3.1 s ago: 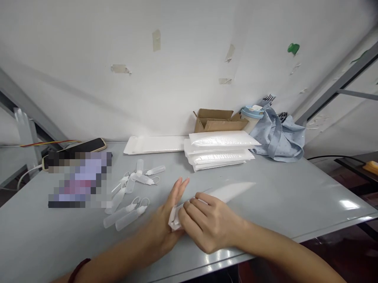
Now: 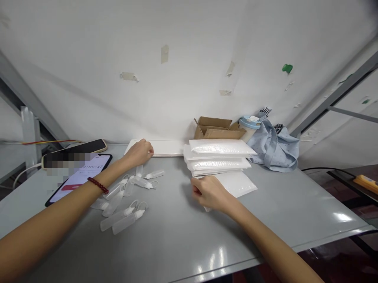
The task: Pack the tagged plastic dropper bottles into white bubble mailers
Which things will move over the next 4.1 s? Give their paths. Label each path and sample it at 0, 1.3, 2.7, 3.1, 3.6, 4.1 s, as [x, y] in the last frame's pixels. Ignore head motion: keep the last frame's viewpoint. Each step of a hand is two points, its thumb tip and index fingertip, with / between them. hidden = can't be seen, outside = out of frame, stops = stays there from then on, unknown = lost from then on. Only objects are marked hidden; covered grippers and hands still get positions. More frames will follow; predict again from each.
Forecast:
white bubble mailer: [230, 187] [239, 183] stops
white bubble mailer: [159, 147] hidden [191, 200] [200, 192] [200, 187] [202, 187]
tagged plastic dropper bottle: [142, 182] [142, 182] hidden [143, 183] [140, 178] [159, 200]
right hand: [201, 191]/[200, 194] [220, 164]/[210, 160] [180, 219]/[170, 186] [189, 200]/[178, 187] [190, 196]/[183, 174] [189, 195]/[183, 174]

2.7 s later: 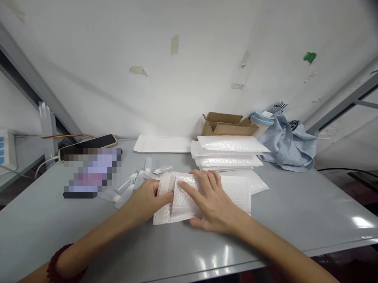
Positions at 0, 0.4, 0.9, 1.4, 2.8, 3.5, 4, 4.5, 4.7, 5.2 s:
white bubble mailer: [202, 197] [211, 189] [210, 184] [212, 184] [209, 187] [212, 183] [213, 184] [211, 192] [211, 194] [212, 185]
tagged plastic dropper bottle: hidden [152, 178] [149, 173] [167, 195] [168, 175] hidden hidden hidden hidden hidden
tagged plastic dropper bottle: [164, 169] [164, 169] [164, 169] [164, 169] [164, 169] [164, 169] [156, 171] [175, 185] [179, 190] hidden
left hand: [177, 196]/[171, 202] [156, 171]/[153, 170] [152, 179]/[150, 180] [167, 198]/[168, 194] [163, 174]/[162, 179] [150, 167]/[149, 167] [157, 174]/[159, 169] [171, 188]/[171, 183] [175, 191]/[175, 191] [151, 170]/[146, 167]
right hand: [190, 215]/[180, 182] [198, 196]/[188, 183] [199, 192]/[193, 171] [198, 192]/[193, 170] [198, 192]/[195, 174] [200, 188]/[199, 171] [199, 189]/[197, 170] [196, 197]/[190, 180] [195, 200]/[188, 183] [198, 188]/[198, 171]

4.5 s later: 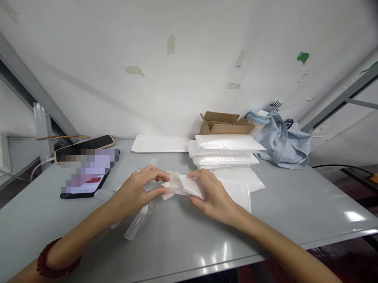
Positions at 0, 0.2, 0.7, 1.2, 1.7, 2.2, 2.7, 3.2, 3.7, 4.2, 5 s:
white bubble mailer: [209, 189] [208, 191] [209, 183] [210, 183] [211, 185] [210, 186] [212, 187] [211, 194] [212, 194] [208, 194] [210, 200]
tagged plastic dropper bottle: hidden hidden [148, 166] [158, 166] [167, 179] [158, 178] [163, 181] [170, 185] [171, 189] [178, 192] hidden
left hand: [169, 187]/[170, 182] [173, 189]/[173, 189] [149, 169]/[144, 167] [156, 172]/[156, 168] [158, 181]/[166, 175] [150, 177]/[160, 171] [156, 174]/[161, 174] [161, 179]/[162, 179] [162, 184]/[165, 188] [174, 190]/[175, 193] [186, 236]/[189, 216]
right hand: [194, 195]/[188, 178] [193, 198]/[186, 181] [196, 186]/[196, 169] [196, 187]/[195, 168] [195, 190]/[191, 171] [196, 190]/[192, 171] [195, 191]/[191, 173] [188, 206]/[186, 175] [196, 203]/[185, 179] [196, 205]/[183, 181] [190, 216]/[175, 191]

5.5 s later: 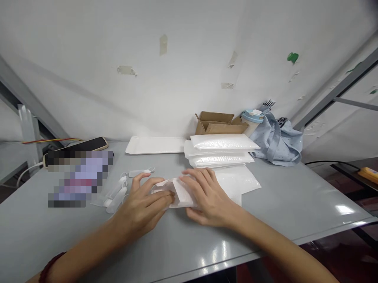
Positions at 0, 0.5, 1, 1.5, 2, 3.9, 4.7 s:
white bubble mailer: [200, 193] [198, 193] [193, 194] [200, 194] [204, 186] [235, 179] [238, 178]
white bubble mailer: [156, 145] [156, 145] [156, 145] [156, 145] [156, 145] hidden [128, 146]
left hand: [165, 196]/[173, 203] [162, 204]/[171, 212] unknown
right hand: [188, 203]/[180, 179] [197, 196]/[180, 177] [198, 194]/[181, 185] [193, 196]/[178, 185] [197, 193]/[191, 187] [210, 172]/[210, 175] [200, 173]/[197, 170]

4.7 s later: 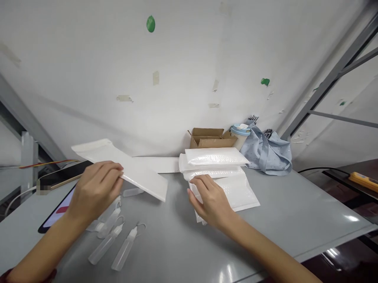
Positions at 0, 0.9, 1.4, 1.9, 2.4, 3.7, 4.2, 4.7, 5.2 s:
white bubble mailer: [123, 167] [176, 207] [188, 206] [189, 204] [190, 215] [193, 222] stops
tagged plastic dropper bottle: [133, 192] [133, 192] hidden hidden hidden [155, 192] hidden hidden hidden
tagged plastic dropper bottle: hidden hidden hidden hidden hidden hidden hidden [113, 208] [148, 188]
left hand: [120, 175]/[127, 179] [173, 235]/[178, 234] [160, 198]/[162, 201] [157, 207]/[142, 216] [147, 194]/[140, 205] [149, 188]/[138, 186] [134, 177]/[139, 189] [119, 200]/[120, 195] [143, 183]/[134, 169]
right hand: [192, 190]/[190, 187] [181, 233]/[175, 187] [182, 225]/[165, 197] [183, 218]/[167, 202] [186, 229]/[166, 202] [180, 216]/[186, 186] stops

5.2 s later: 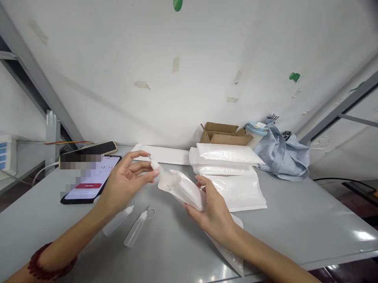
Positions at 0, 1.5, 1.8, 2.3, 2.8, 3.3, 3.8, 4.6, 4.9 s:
white bubble mailer: [202, 212] [206, 222] [205, 218] [205, 220] [206, 219] [203, 216] [185, 226] [193, 235] [199, 235]
tagged plastic dropper bottle: [135, 230] [135, 230] [137, 229] [161, 188] [173, 189] hidden hidden hidden hidden
left hand: [158, 170]/[149, 155] [170, 199]/[170, 201] [150, 206]/[151, 198] [156, 177]/[149, 176] [171, 186]/[170, 196] [177, 200]/[172, 218] [175, 192]/[170, 173] [176, 200]/[183, 195] [171, 226]/[187, 207]
right hand: [190, 204]/[195, 180] [187, 213]/[188, 188] [187, 209]/[189, 183] [187, 211]/[189, 184] [189, 211]/[190, 186] [187, 208]/[190, 184] [183, 206]/[181, 199] [195, 187]/[194, 190] [198, 189]/[198, 194]

